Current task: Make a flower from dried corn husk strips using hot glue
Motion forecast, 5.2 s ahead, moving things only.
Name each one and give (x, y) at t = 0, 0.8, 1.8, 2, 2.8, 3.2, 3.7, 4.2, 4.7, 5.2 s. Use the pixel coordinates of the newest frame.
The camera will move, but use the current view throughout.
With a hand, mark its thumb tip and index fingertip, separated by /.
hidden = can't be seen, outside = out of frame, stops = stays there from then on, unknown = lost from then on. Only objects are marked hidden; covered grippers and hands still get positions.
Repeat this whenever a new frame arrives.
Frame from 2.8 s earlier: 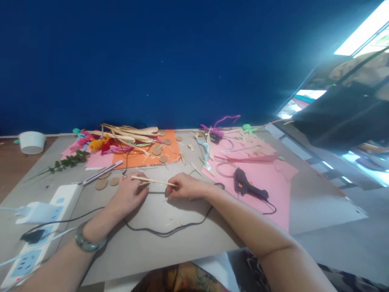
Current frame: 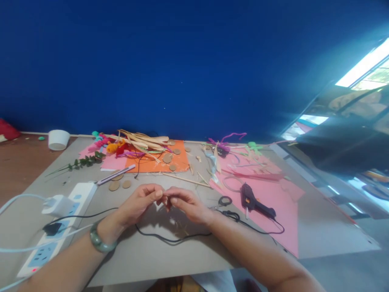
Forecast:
long corn husk strip: (187, 180) (187, 180) (184, 178) (185, 180) (197, 180) (201, 185) stops
small corn husk pieces: (163, 197) (162, 196) (157, 193) (157, 193) (161, 194) (161, 195) (162, 195) (162, 194) (166, 193) (170, 193)
left hand: (163, 192)/(162, 203) (161, 191)/(160, 202) (155, 193)/(154, 183) (154, 197)/(155, 192) (156, 195)/(157, 195) (157, 195)/(157, 200) (158, 193)/(157, 198) (161, 187)/(157, 189) (167, 192)/(159, 190) (165, 197)/(168, 193)
right hand: (173, 201)/(163, 195) (174, 215)/(157, 195) (194, 184)/(190, 182) (197, 182)/(191, 178) (209, 183)/(202, 177) (184, 195)/(182, 194) (166, 205)/(167, 205) (174, 198)/(174, 199) (175, 194)/(175, 188) (173, 198)/(175, 190)

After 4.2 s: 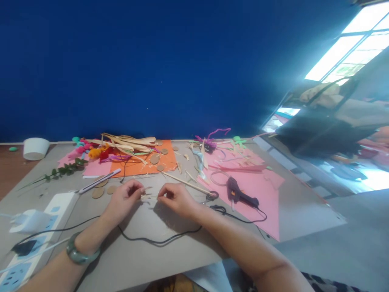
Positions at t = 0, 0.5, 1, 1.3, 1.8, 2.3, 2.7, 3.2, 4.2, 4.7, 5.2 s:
small corn husk pieces: (148, 195) (151, 194) (156, 194) (156, 197) (155, 198) (155, 197) (155, 199) (156, 194) (152, 191) (155, 193) (152, 190)
left hand: (146, 189)/(142, 192) (151, 193)/(145, 191) (150, 198)/(154, 194) (154, 199)/(155, 200) (153, 199)/(153, 202) (155, 201)/(154, 198) (154, 199)/(153, 203) (153, 195)/(151, 199) (149, 191)/(149, 194) stops
right hand: (160, 199)/(160, 200) (159, 194)/(160, 188) (157, 198)/(161, 190) (157, 200)/(160, 193) (158, 198)/(158, 197) (161, 194)/(160, 195) (158, 195)/(159, 197) (160, 195)/(157, 186) (161, 188)/(163, 194) (160, 191)/(162, 197) (164, 184)/(163, 188)

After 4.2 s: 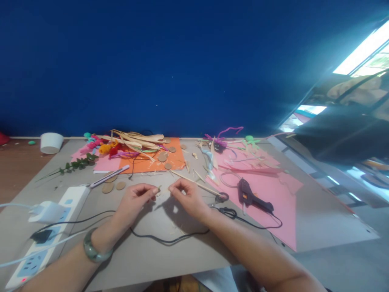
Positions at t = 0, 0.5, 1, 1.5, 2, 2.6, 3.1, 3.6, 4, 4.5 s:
small corn husk pieces: (160, 190) (163, 192) (161, 189) (163, 195) (165, 193) (162, 193) (165, 195) (165, 196) (166, 195) (162, 194)
left hand: (157, 190)/(157, 192) (161, 193)/(160, 195) (160, 190)/(159, 195) (162, 194)/(161, 196) (163, 195)/(162, 196) (163, 194)/(160, 201) (165, 198)/(160, 206) (165, 197)/(164, 204) (167, 200)/(161, 206) (162, 194)/(160, 199)
right hand: (170, 187)/(172, 193) (168, 190)/(170, 197) (173, 184)/(171, 188) (166, 193)/(169, 197) (168, 190)/(172, 196) (172, 185)/(171, 194) (165, 200)/(163, 194) (166, 194)/(170, 197) (167, 192)/(171, 198) (170, 184)/(173, 191)

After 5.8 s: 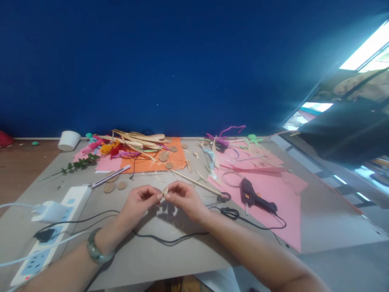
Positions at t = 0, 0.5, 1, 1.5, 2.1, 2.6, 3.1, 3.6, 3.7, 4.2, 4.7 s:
left hand: (162, 196)/(160, 199) (162, 198)/(159, 201) (162, 199)/(157, 201) (163, 198)/(153, 198) (163, 198)/(153, 199) (160, 194)/(153, 194) (158, 192)/(150, 191) (161, 194)/(153, 194) (161, 195)/(154, 195) (162, 198)/(156, 197) (163, 192)/(164, 201)

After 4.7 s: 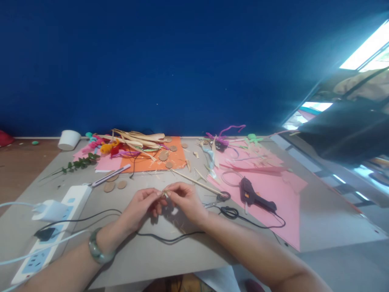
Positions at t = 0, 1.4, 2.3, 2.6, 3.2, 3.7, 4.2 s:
small corn husk pieces: (164, 194) (165, 196) (166, 196) (166, 196) (165, 195) (164, 189) (156, 182)
left hand: (163, 191)/(164, 200) (166, 196)/(164, 204) (166, 196)/(163, 204) (166, 195)/(163, 203) (165, 195)/(163, 203) (162, 191)/(161, 199) (156, 184)/(156, 190)
right hand: (167, 193)/(166, 193) (165, 193)/(167, 195) (165, 191)/(171, 196) (165, 192)/(170, 196) (166, 190)/(169, 197) (175, 179)/(169, 192) (174, 183)/(174, 191)

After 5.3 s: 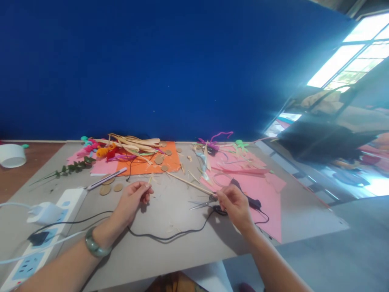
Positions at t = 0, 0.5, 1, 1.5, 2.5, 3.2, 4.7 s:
small corn husk pieces: (151, 179) (152, 182) (152, 183) (153, 183) (155, 185) (163, 190) (163, 194)
black hot glue gun: (242, 194) (242, 194) (240, 194) (249, 186) (179, 176) (184, 175) (181, 179)
left hand: (151, 184)/(151, 190) (151, 186)/(151, 190) (152, 186)/(152, 190) (154, 186)/(154, 191) (155, 187)/(154, 195) (163, 194)/(162, 201) (164, 196)/(161, 202)
right hand: (219, 190)/(225, 197) (255, 187)/(255, 195) (248, 203)/(244, 194) (246, 192)/(250, 185) (166, 188)/(168, 185) (167, 189)/(170, 184) (167, 190)/(170, 187)

